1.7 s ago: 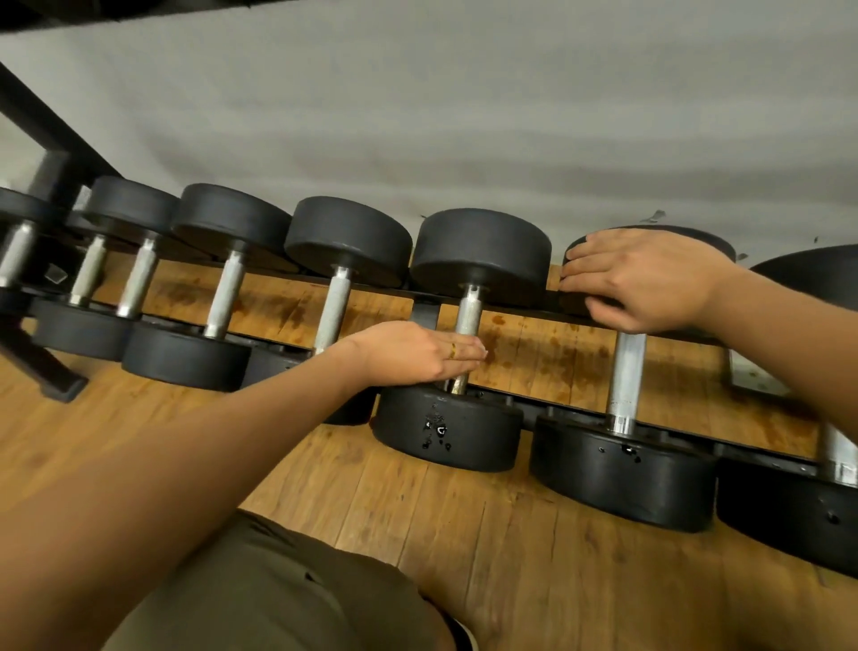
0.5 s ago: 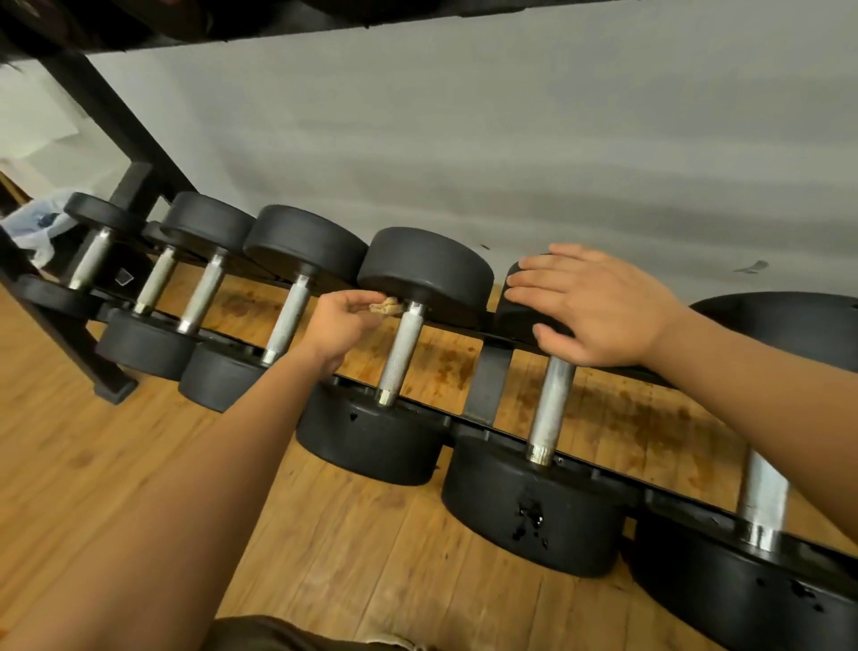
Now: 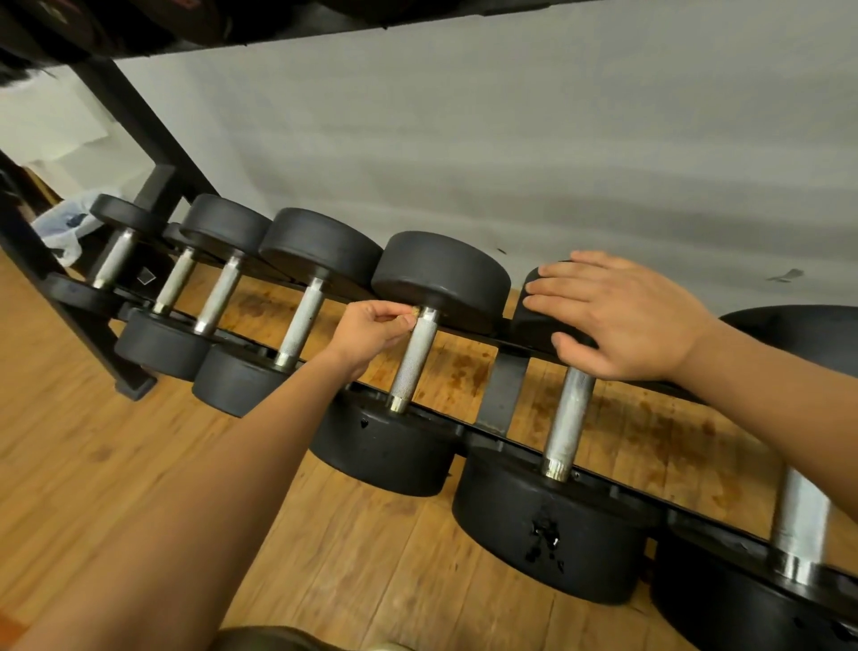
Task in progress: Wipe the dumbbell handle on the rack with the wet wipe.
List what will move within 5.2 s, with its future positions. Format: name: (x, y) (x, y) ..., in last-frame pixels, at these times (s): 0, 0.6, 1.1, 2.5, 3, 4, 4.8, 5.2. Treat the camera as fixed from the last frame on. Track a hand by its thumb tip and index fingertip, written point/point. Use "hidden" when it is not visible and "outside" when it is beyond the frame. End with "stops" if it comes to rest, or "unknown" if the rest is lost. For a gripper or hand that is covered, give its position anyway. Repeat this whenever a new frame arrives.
crumpled brownish wet wipe: (406, 318) hidden hidden (408, 313) (415, 318) (405, 345) (422, 311) (422, 327)
left hand: (412, 323)/(416, 313) (405, 337)/(414, 330) (405, 336)/(414, 329) (400, 326)/(404, 314) (412, 323)/(418, 314) (405, 349)/(409, 341) (416, 322)/(415, 310) (421, 330)/(420, 323)

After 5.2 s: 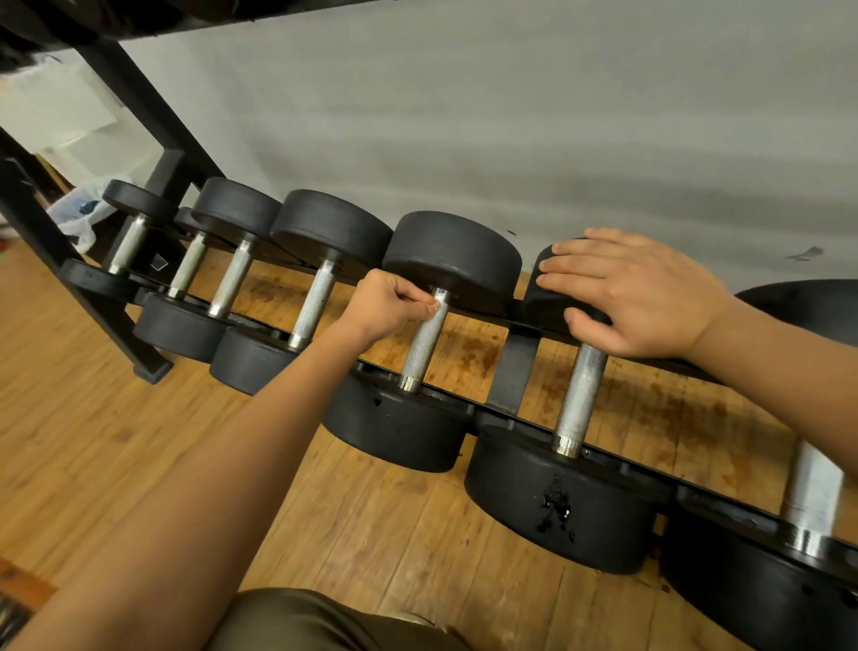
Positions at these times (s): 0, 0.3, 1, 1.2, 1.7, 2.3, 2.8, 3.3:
crumpled brownish wet wipe: (433, 307) (432, 307) (410, 380) (411, 380) (434, 292) (427, 324) (418, 374) (422, 351)
left hand: (432, 311)/(431, 303) (432, 310)/(433, 302) (408, 377)/(409, 369) (406, 383)/(410, 375) (431, 298)/(429, 290) (428, 325)/(430, 321) (421, 372)/(424, 367) (416, 362)/(428, 348)

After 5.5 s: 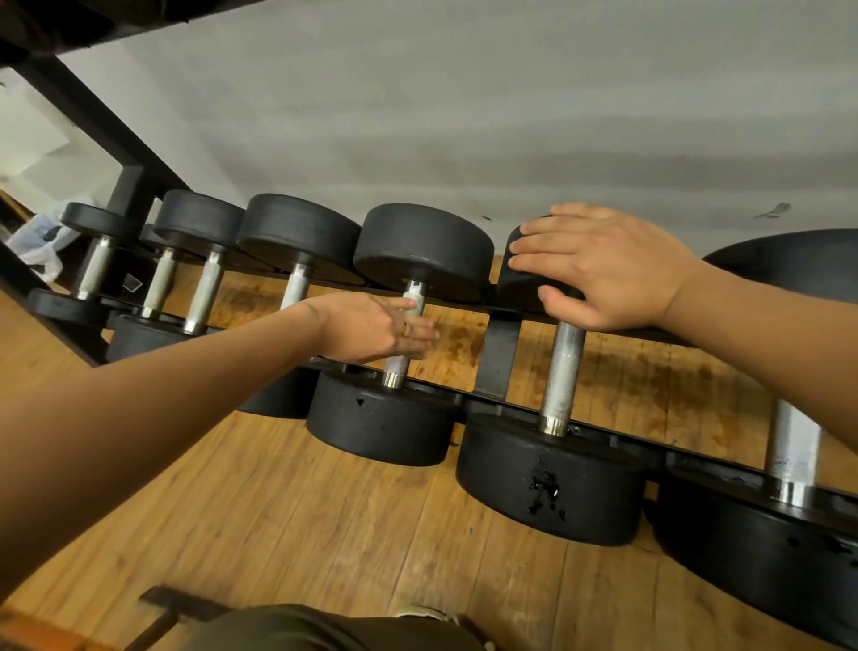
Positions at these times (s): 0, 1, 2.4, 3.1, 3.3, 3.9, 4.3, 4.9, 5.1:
crumpled brownish wet wipe: (429, 336) hidden hidden (193, 335) (122, 346) (40, 170) (181, 150) (194, 158) (168, 205)
left hand: (385, 339)/(431, 342) (385, 340)/(427, 349) (357, 331)/(385, 293) (180, 351)/(167, 338) (73, 344)/(79, 329) outside/(26, 148) (116, 184)/(132, 182) (169, 158)/(198, 170) (153, 199)/(181, 199)
right hand: (540, 284)/(516, 256) (540, 284)/(517, 257) (534, 288)/(515, 270) (230, 342)/(224, 331) (195, 337)/(175, 300) (38, 192)/(60, 212) (166, 137)/(198, 142) (221, 134)/(206, 137) (187, 202)/(178, 188)

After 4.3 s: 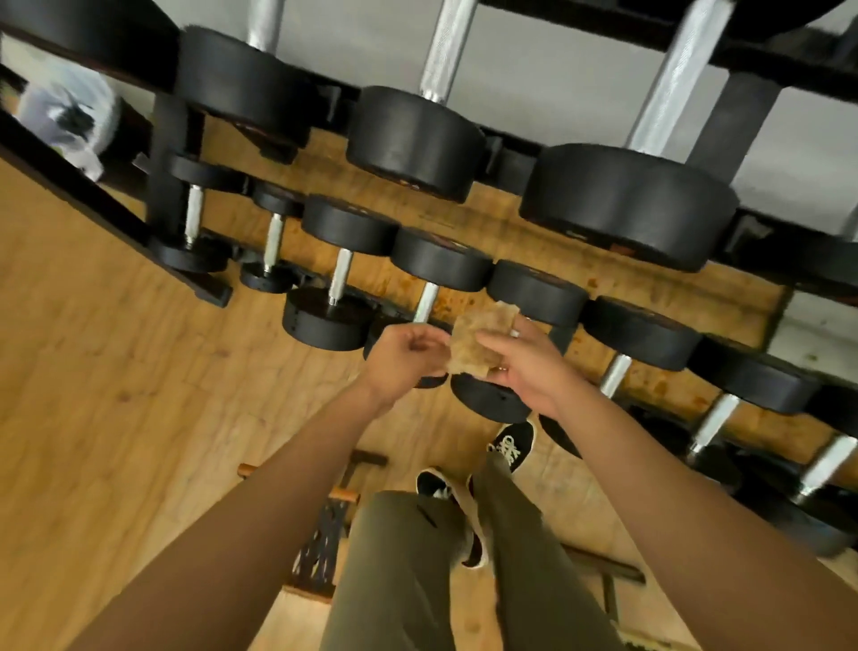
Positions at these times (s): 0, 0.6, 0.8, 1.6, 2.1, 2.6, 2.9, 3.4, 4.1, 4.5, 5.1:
crumpled brownish wet wipe: (480, 337) (457, 306) (421, 315) (445, 296) (443, 294) (440, 295) (445, 295) (443, 292) (447, 291) (444, 296) (440, 306)
left hand: (447, 357)/(450, 351) (434, 298)/(441, 294) (403, 303)/(417, 299) (329, 322)/(344, 311) (328, 323)/(340, 315) (326, 338)/(345, 326) (328, 342)/(344, 328) (329, 345)/(344, 330) (331, 344)/(343, 334) stops
right hand: (476, 333)/(477, 317) (482, 302)/(466, 294) (442, 323)/(432, 310) (442, 296)/(449, 289) (442, 288)/(443, 283) (437, 292)/(441, 284) (439, 292)/(450, 285) (442, 289)/(445, 283) (444, 289)/(447, 281) (442, 295)/(443, 285) (438, 306)/(439, 297)

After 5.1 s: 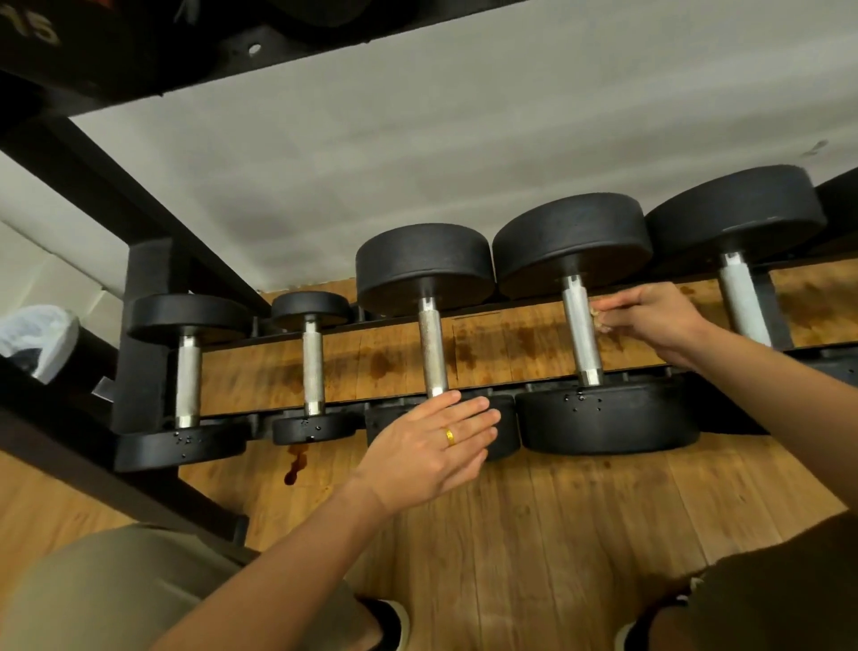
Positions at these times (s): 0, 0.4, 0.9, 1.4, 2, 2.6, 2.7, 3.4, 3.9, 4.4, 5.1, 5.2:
crumpled brownish wet wipe: (599, 318) (603, 342) (603, 341) (591, 295) (607, 370) (592, 304) (598, 328) (599, 360) (589, 287) (583, 291) (596, 365) (594, 356)
right hand: (597, 321)/(590, 307) (604, 346)/(597, 334) (609, 343)/(602, 334) (590, 297)/(585, 288) (616, 368)/(605, 359) (591, 307)/(588, 298) (594, 324)/(592, 317) (598, 362)/(598, 353) (582, 294)/(582, 275) (582, 286)/(579, 279) (598, 370)/(600, 364) (597, 362)/(598, 355)

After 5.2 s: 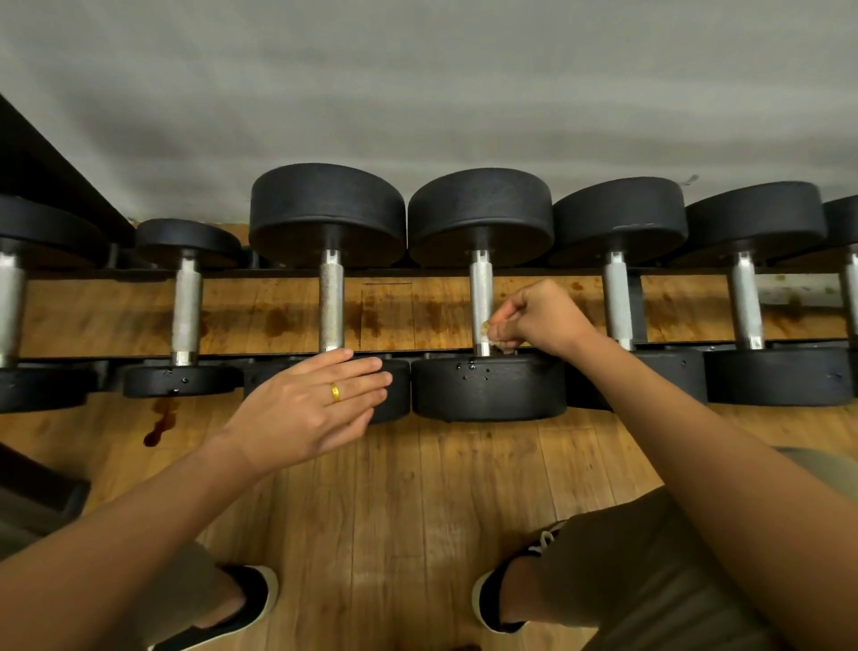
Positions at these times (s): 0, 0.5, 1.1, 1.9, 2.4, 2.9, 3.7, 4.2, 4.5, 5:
crumpled brownish wet wipe: (491, 330) (491, 264) (475, 297) (474, 328) (461, 264) (464, 315) (461, 315) (464, 267) (464, 326) (463, 315)
right hand: (492, 336)/(495, 330) (503, 272)/(494, 258) (532, 311)/(476, 298) (532, 333)/(476, 333) (487, 306)/(459, 269) (507, 332)/(458, 335) (511, 319)/(459, 332) (523, 289)/(459, 280) (522, 327)/(464, 345) (500, 329)/(461, 332)

